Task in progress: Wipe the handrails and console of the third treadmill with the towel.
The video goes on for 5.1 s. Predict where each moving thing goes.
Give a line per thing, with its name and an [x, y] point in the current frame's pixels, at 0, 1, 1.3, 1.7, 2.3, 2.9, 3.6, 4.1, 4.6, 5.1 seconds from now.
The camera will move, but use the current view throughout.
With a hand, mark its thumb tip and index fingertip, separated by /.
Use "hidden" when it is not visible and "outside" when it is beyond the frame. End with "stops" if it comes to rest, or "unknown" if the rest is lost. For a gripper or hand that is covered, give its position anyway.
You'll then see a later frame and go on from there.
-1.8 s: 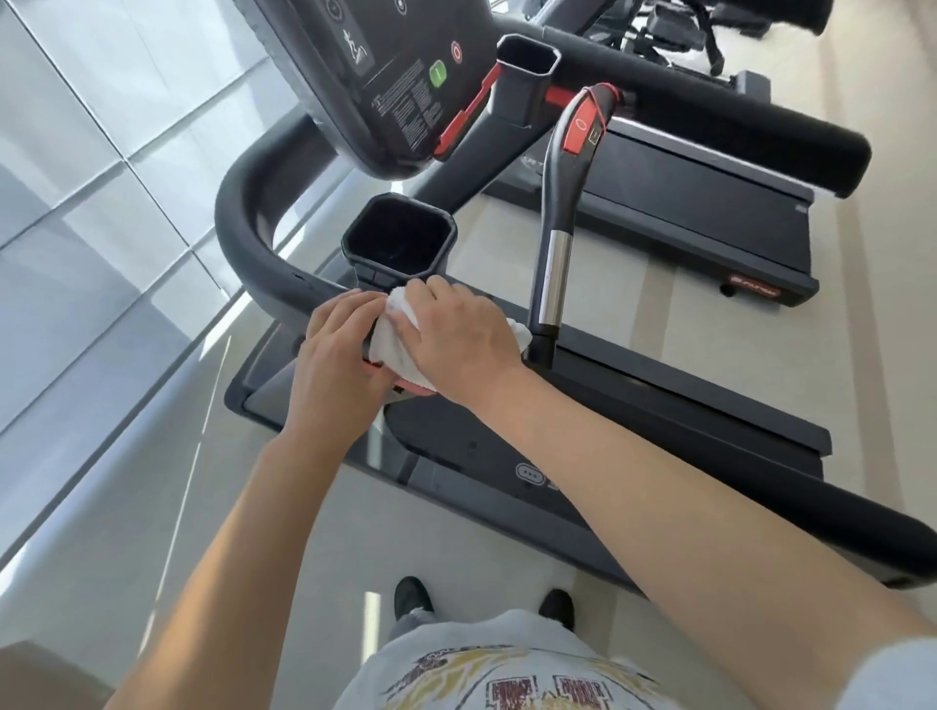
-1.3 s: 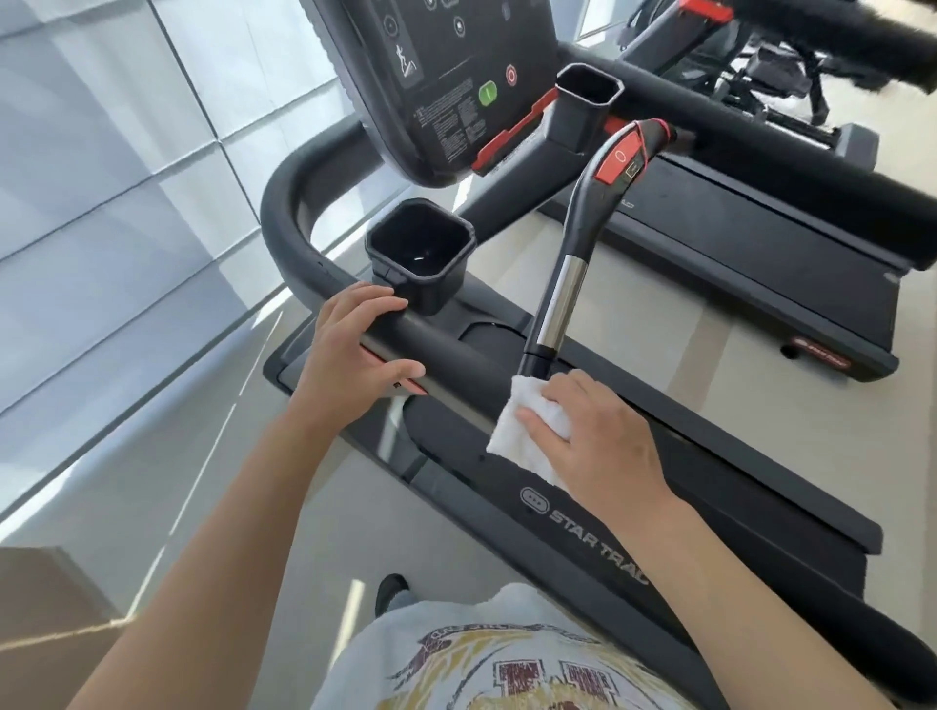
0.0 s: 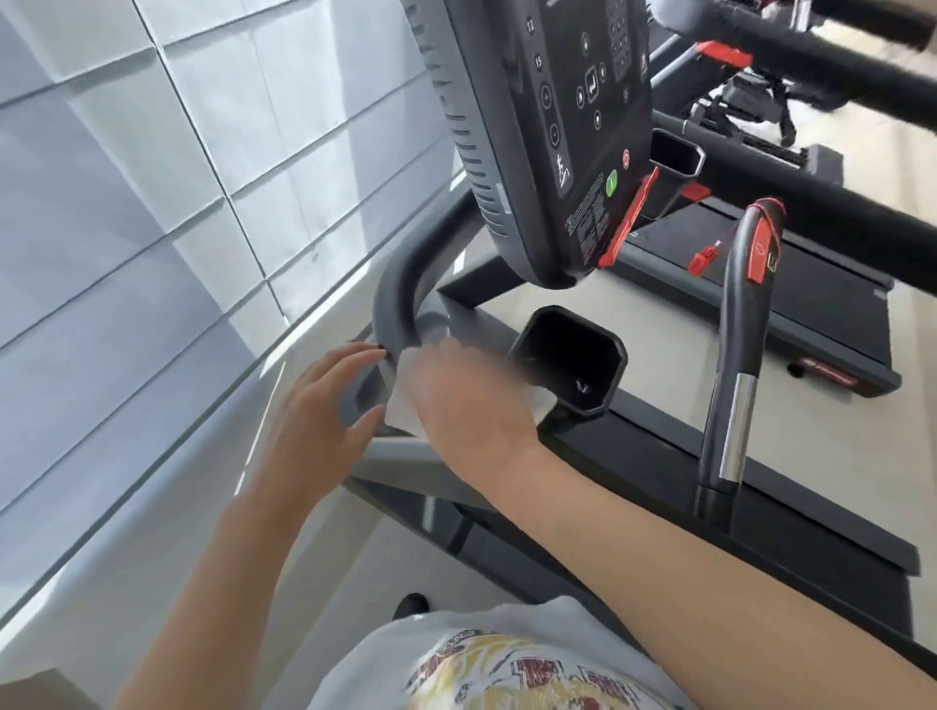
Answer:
white towel: [413, 392] [604, 496] [824, 608] outside outside outside outside outside [898, 708] [737, 609]
left hand: [387, 409]/[384, 349] [570, 461]/[590, 446] [759, 574]/[774, 560] outside outside outside outside outside outside [797, 616]/[858, 630]
right hand: [411, 376]/[441, 368] [616, 480]/[636, 492] [872, 591]/[873, 630] outside outside outside outside outside outside [762, 637]/[722, 625]

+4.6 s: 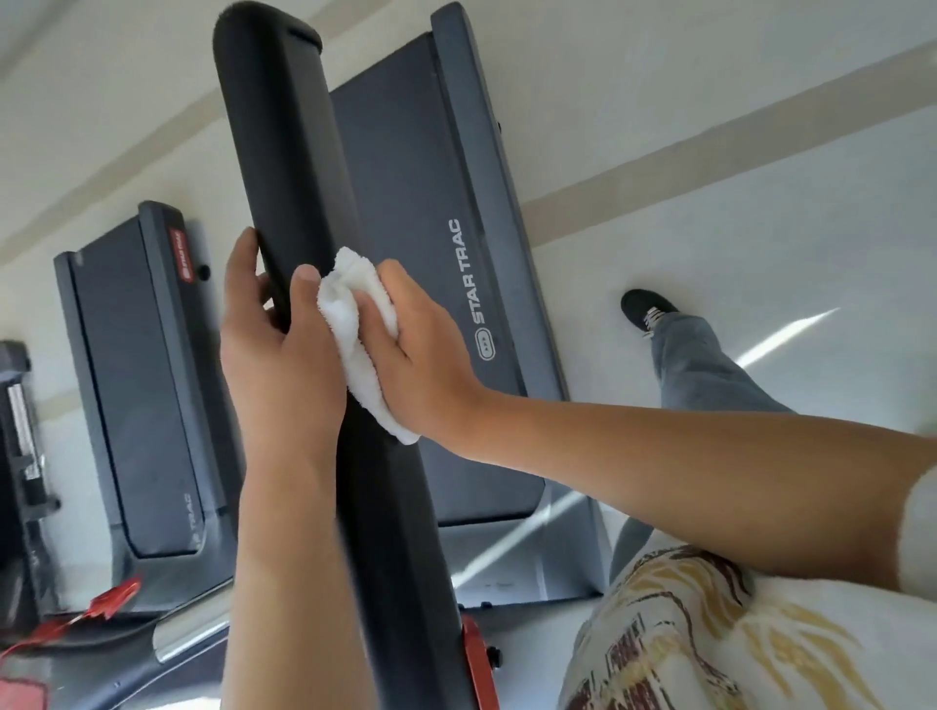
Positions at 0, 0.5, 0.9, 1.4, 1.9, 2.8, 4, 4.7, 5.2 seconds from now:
white towel: [359, 337] [399, 541] [369, 610] [343, 706] outside outside outside outside outside
left hand: [299, 272]/[257, 226] [352, 535]/[313, 475] [369, 659]/[371, 621] outside outside outside outside outside outside
right hand: [363, 297]/[382, 328] [403, 507]/[426, 535] [354, 594]/[391, 580] [305, 708]/[344, 665] outside outside outside outside outside

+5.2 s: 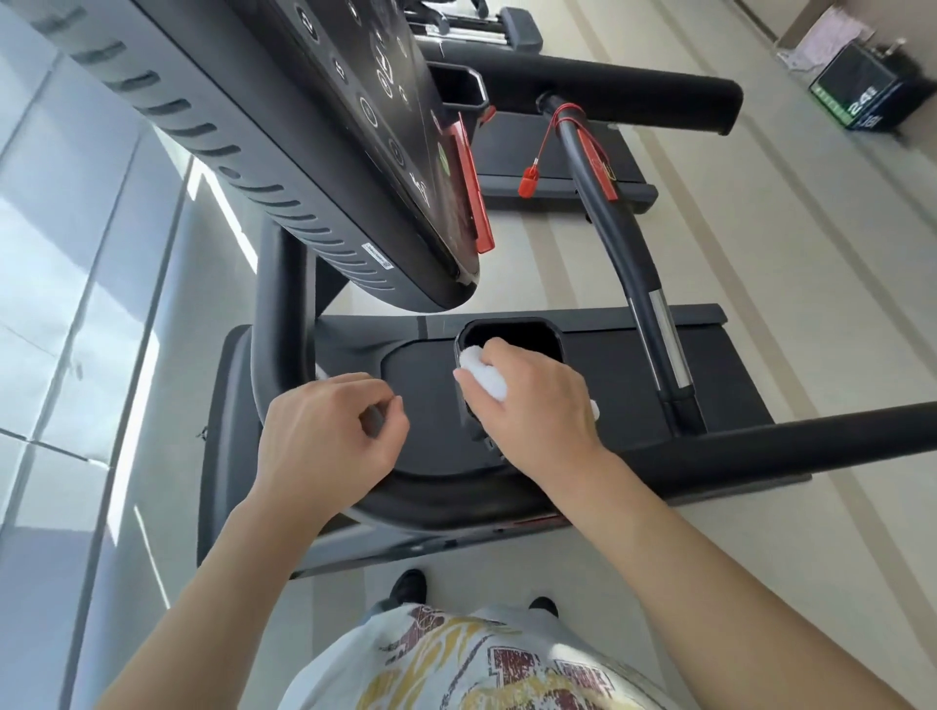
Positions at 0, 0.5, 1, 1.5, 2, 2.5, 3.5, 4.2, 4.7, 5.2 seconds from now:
white towel: [485, 376] [597, 406] [745, 471] [673, 355] [599, 186] [598, 220] [644, 326] [657, 299] [630, 252] [651, 330]
left hand: [388, 401]/[381, 429] [556, 425]/[563, 424] [672, 420]/[675, 413] [655, 401]/[647, 439] [645, 410]/[651, 440] stops
right hand: [466, 372]/[503, 388] [581, 398]/[624, 427] [747, 484]/[750, 460] [680, 350]/[671, 329] [598, 172]/[606, 173] [596, 227]/[603, 225] [636, 311]/[651, 308] [668, 272]/[666, 289] [645, 222]/[639, 240] [653, 290]/[644, 303]

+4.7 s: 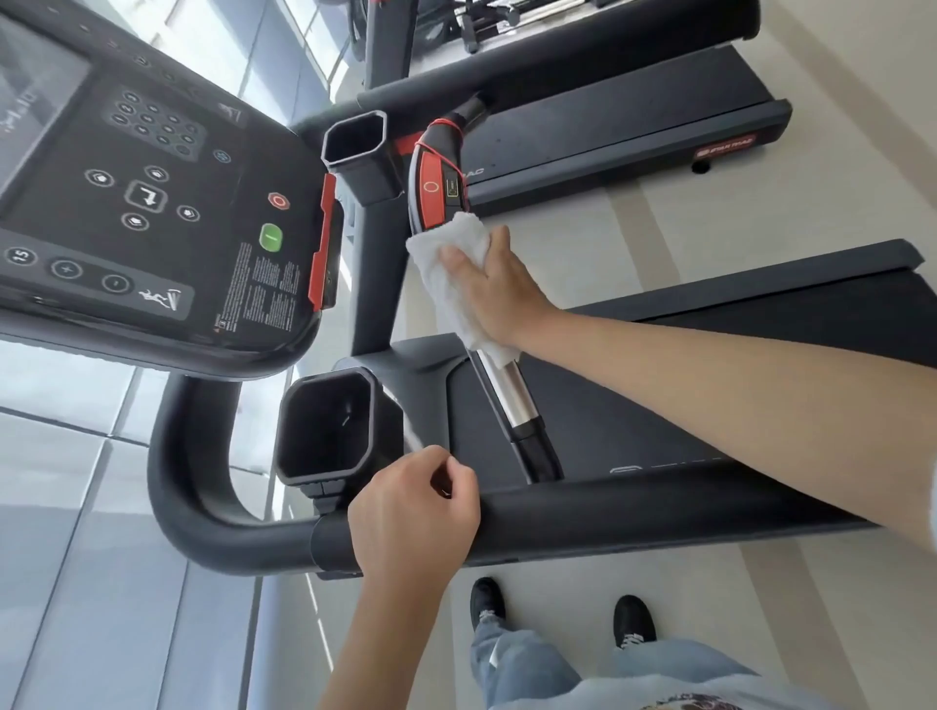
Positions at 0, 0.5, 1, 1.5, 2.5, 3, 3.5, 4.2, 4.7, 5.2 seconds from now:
white towel: [452, 278] [491, 361] [496, 373] [527, 455] [339, 518] [409, 519] [251, 547] [222, 540] [300, 527] [560, 492]
left hand: [448, 469]/[434, 504] [445, 464]/[436, 501] [446, 468]/[434, 504] [447, 470]/[438, 514] [282, 552]/[301, 526] [274, 567]/[279, 534] [242, 577]/[238, 528] [241, 570]/[239, 529] [286, 570]/[281, 534] [453, 556]/[460, 510]
right hand: [446, 246]/[475, 259] [465, 320]/[495, 327] [465, 343]/[503, 343] [531, 462]/[577, 483] [316, 509]/[352, 502] [410, 498]/[423, 531] [241, 546]/[269, 534] [212, 530]/[237, 533] [295, 510]/[329, 530] [572, 468]/[601, 499]

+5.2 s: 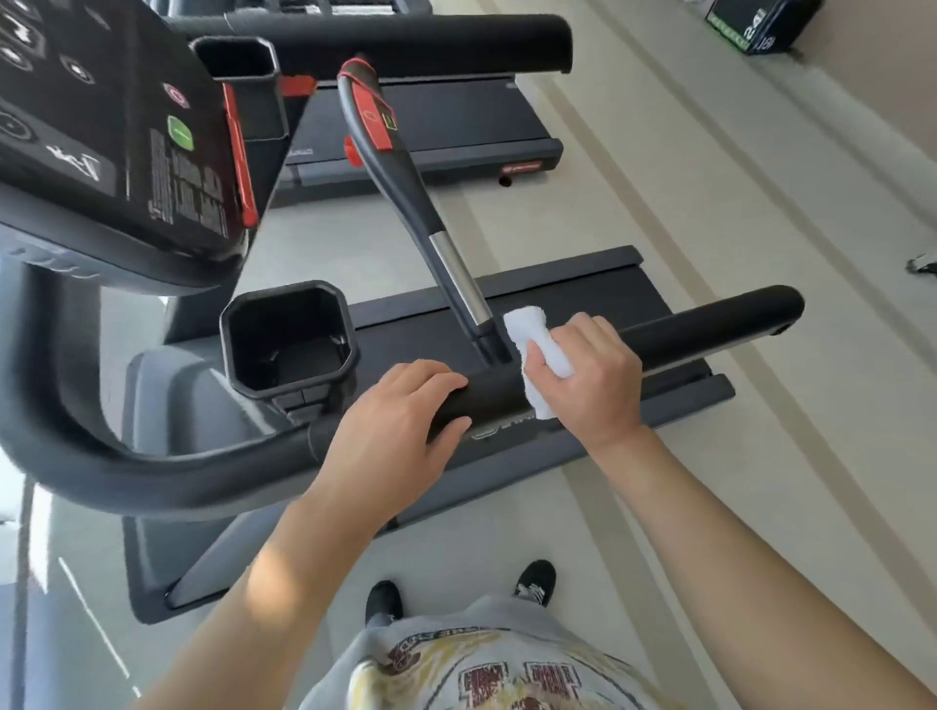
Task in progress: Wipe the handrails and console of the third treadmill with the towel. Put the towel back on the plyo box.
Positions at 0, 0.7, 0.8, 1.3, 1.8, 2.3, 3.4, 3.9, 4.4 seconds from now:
white towel: [536, 354] [724, 297] [743, 292] [705, 326] [762, 312] [779, 324] [500, 426] [456, 478] [704, 516]
left hand: [460, 420]/[457, 383] [679, 340]/[667, 319] [690, 334]/[672, 318] [692, 333]/[676, 315] [692, 332]/[673, 316] [688, 340]/[674, 317] [419, 446]/[453, 394] [398, 444]/[434, 412] [580, 432]/[609, 405]
right hand: [549, 329]/[565, 354] [742, 275]/[749, 297] [762, 270]/[770, 295] [712, 326]/[716, 318] [769, 309]/[770, 318] [792, 318]/[794, 319] [499, 420]/[513, 412] [452, 466]/[468, 450] [715, 497]/[724, 502]

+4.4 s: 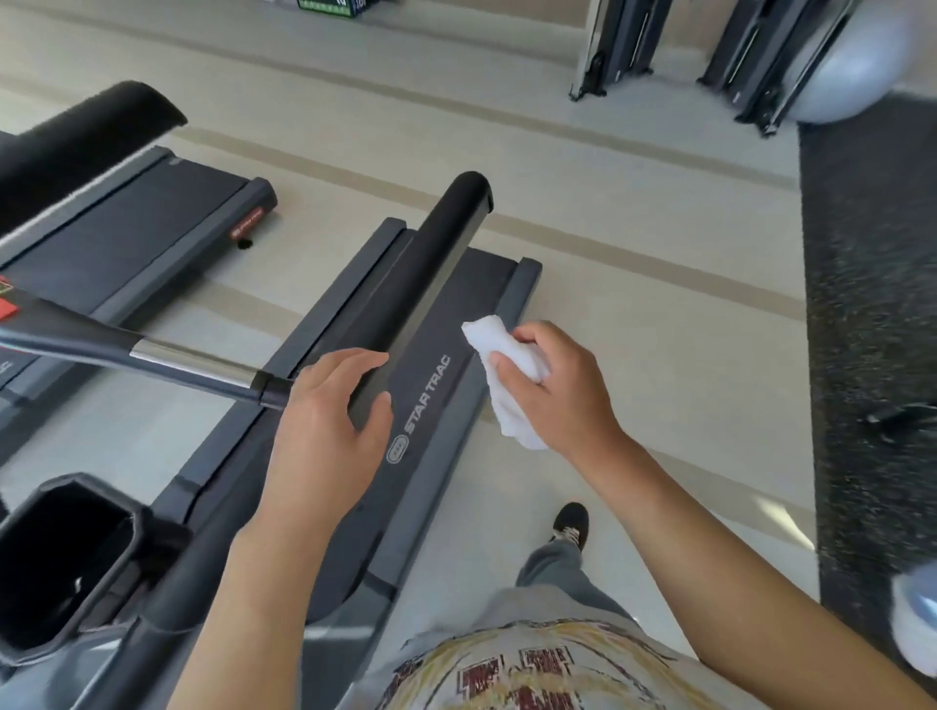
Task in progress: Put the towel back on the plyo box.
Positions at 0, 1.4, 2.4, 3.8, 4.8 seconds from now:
white towel: [507, 373] [767, 153] [682, 7] outside outside
left hand: [379, 397]/[383, 359] [669, 121]/[675, 106] [599, 7]/outside outside outside
right hand: [501, 355]/[510, 353] [767, 141]/[773, 143] outside outside outside

